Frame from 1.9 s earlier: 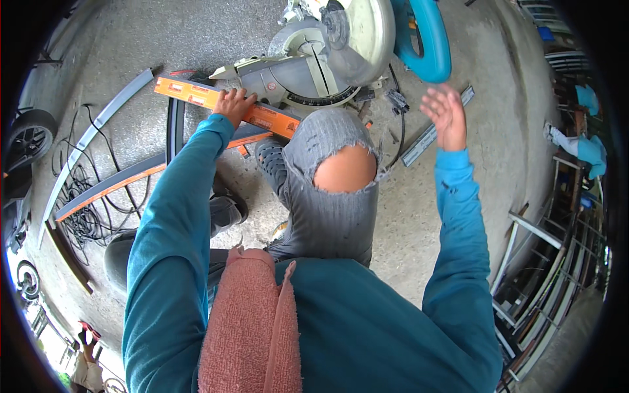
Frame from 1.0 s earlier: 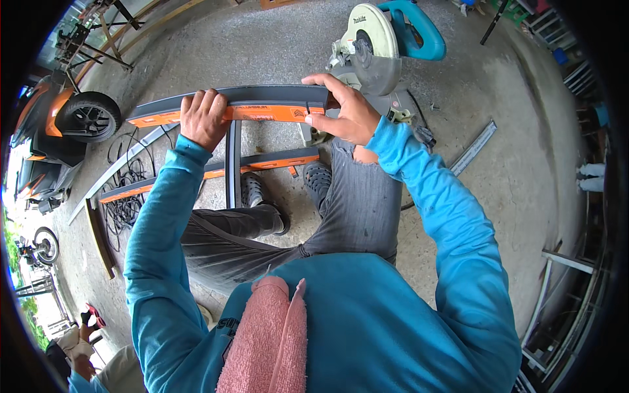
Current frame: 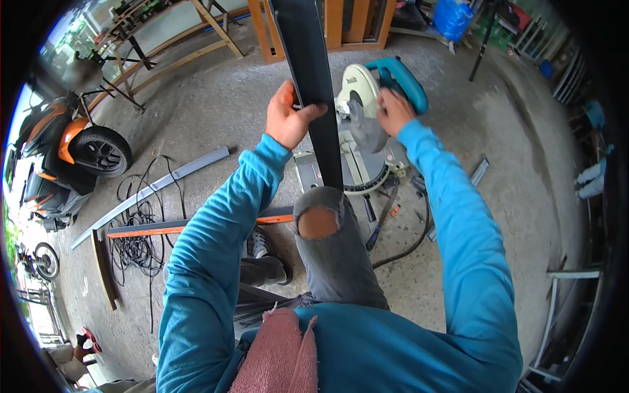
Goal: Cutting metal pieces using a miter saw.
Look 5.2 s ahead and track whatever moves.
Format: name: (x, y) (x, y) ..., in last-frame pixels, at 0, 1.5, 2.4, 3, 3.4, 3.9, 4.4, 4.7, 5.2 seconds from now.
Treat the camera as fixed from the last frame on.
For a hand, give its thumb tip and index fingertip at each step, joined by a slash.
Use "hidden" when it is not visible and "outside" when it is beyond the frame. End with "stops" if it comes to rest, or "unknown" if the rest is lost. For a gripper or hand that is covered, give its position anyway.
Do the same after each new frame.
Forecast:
dark metal profile with orange label: (316, 98) (396, 118) (378, 103) (387, 186) (387, 146) (368, 131) (357, 129) (386, 131) (402, 234)
Makita miter saw: (362, 123) (362, 123) (362, 123) (361, 115) (380, 127) (394, 115) (393, 115) (376, 134) (376, 125)
left hand: (321, 111)/(315, 90) (380, 69)/(384, 71) (368, 56)/(367, 61) (400, 202)/(393, 186) (379, 96)/(384, 100) (372, 77)/(377, 83) (369, 68)/(376, 77) (381, 82)/(384, 85) (401, 231)/(400, 225)
right hand: (382, 107)/(383, 102) (410, 80)/(419, 60) (388, 88)/(393, 57) (376, 78)/(392, 51) (378, 74)/(390, 53) (379, 76)/(391, 56) (380, 95)/(400, 63) (378, 87)/(398, 64) (379, 83)/(388, 57)

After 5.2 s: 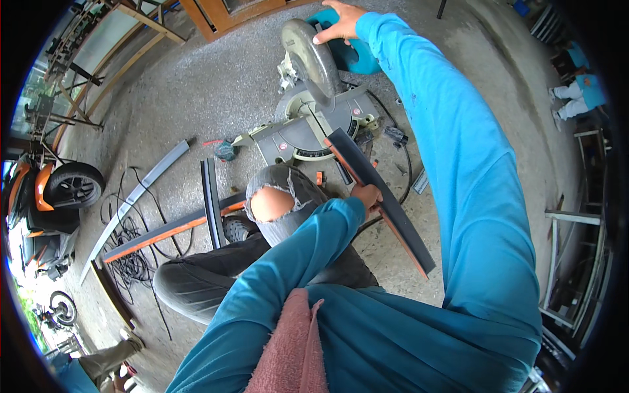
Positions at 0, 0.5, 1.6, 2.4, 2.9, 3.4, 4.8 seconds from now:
dark metal profile with orange label: (381, 196) (356, 189) (363, 187) stops
Makita miter saw: (314, 90) (330, 90) (355, 100) (355, 102) (352, 104) (354, 106) (332, 107)
left hand: (379, 193)/(378, 186) (357, 191)/(353, 179) (360, 185)/(357, 180) stops
right hand: (320, 36)/(329, 4) (314, 36)/(323, 3) (324, 50)/(336, 6) (325, 55)/(336, 9) (324, 56)/(335, 10) (330, 59)/(339, 13) (317, 66)/(331, 33)

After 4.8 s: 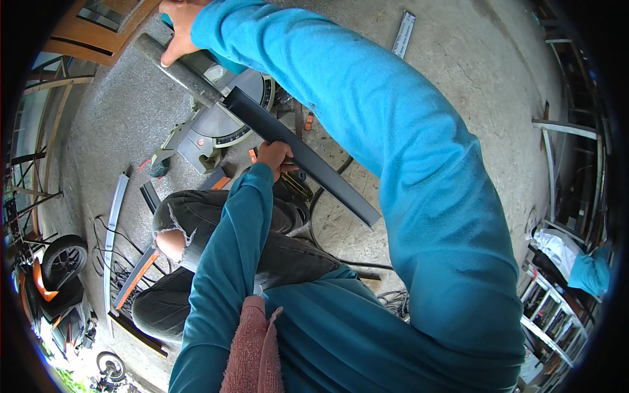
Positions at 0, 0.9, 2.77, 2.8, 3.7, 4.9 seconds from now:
dark metal profile with orange label: (300, 152) (300, 151) (53, 256) (58, 253) (181, 186) (187, 159)
Makita miter saw: (208, 90) (209, 90) (193, 75) (193, 75) (193, 75) (219, 58)
left hand: (289, 150)/(285, 143) (288, 149)/(287, 145) (46, 273)/(41, 258) (51, 264)/(47, 252) (178, 189)/(184, 190) (189, 153)/(185, 146)
right hand: (166, 60)/(172, 12) (166, 62)/(172, 14) (159, 59)/(155, 37) (175, 80)/(172, 73) (206, 155)/(205, 143) outside

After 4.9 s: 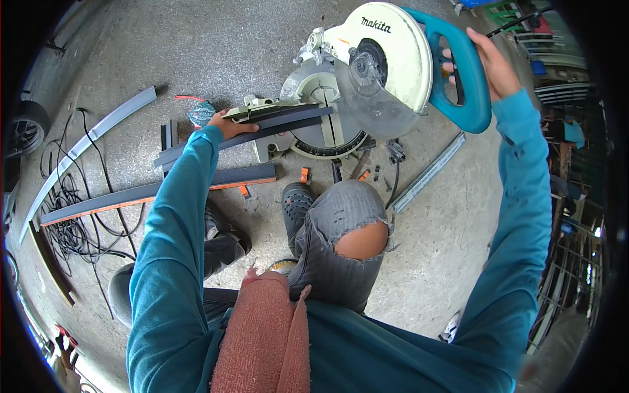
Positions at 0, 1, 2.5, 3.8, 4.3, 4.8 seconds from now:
Makita miter saw: (366, 84) (364, 96) hidden (359, 105) stops
right hand: (478, 34)/(454, 39) (468, 90)/(440, 95) unknown

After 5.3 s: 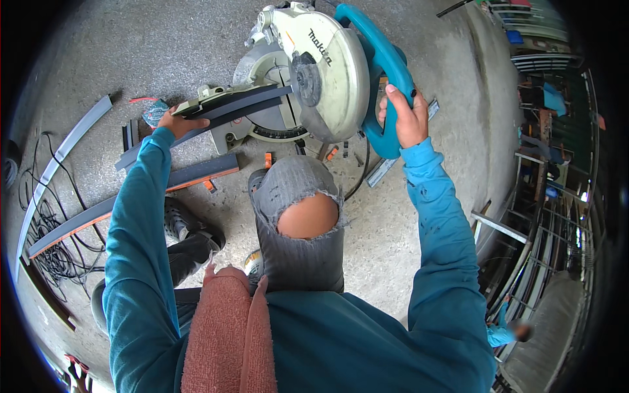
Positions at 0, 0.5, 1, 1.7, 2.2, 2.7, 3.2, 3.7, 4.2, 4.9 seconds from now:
dark metal profile with orange label: (201, 119) (201, 118) (201, 118) (194, 131) (150, 148) (184, 248) (182, 223) (191, 139) (165, 174) (171, 206)
short dark metal channel: (130, 136) (130, 136) (130, 136) (130, 136) (130, 136) (130, 136) (130, 136) (141, 169) hidden (104, 263)
Makita miter saw: (312, 79) (311, 82) (310, 82) (312, 84) (325, 72) stops
left hand: (207, 124)/(195, 108) (207, 124)/(196, 108) (207, 125)/(196, 107) (191, 145)/(181, 126) (141, 199)/(123, 167) (144, 219)/(120, 208) (168, 222)/(129, 204) (163, 196)/(129, 189) (80, 210)/(60, 178) (91, 253)/(78, 207)
right hand: (390, 87)/(388, 89) (384, 95)/(382, 96) (385, 96)/(383, 97) (387, 91)/(386, 92) (405, 138)/(419, 125) (259, 338)/(255, 325) (254, 315)/(306, 205) (197, 172)/(198, 142) (186, 187)/(149, 155) (200, 216)/(163, 192)

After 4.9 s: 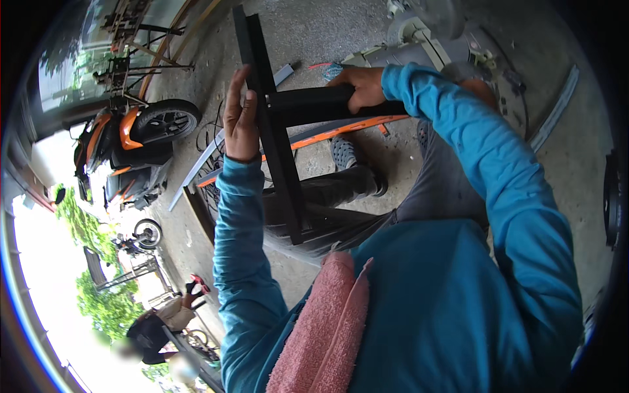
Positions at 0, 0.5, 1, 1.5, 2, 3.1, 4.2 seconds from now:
dark metal profile with orange label: (334, 103) (350, 82) (345, 76) (354, 75) (355, 76) (350, 88) (350, 89)
short dark metal channel: (270, 128) (276, 99) (243, 79) (230, 80) (246, 65) (212, 164) (213, 123)
left hand: (263, 95)/(262, 73) (250, 88)/(259, 76) (285, 120)/(267, 86) (290, 127)/(275, 97) (221, 99)/(258, 63) (224, 189)/(245, 111) (222, 178)/(230, 91)
right hand: (356, 111)/(330, 97) (348, 91)/(331, 76) (337, 88)/(320, 60) (342, 87)/(323, 59) (343, 89)/(326, 62) (337, 104)/(319, 78) (340, 108)/(317, 76)

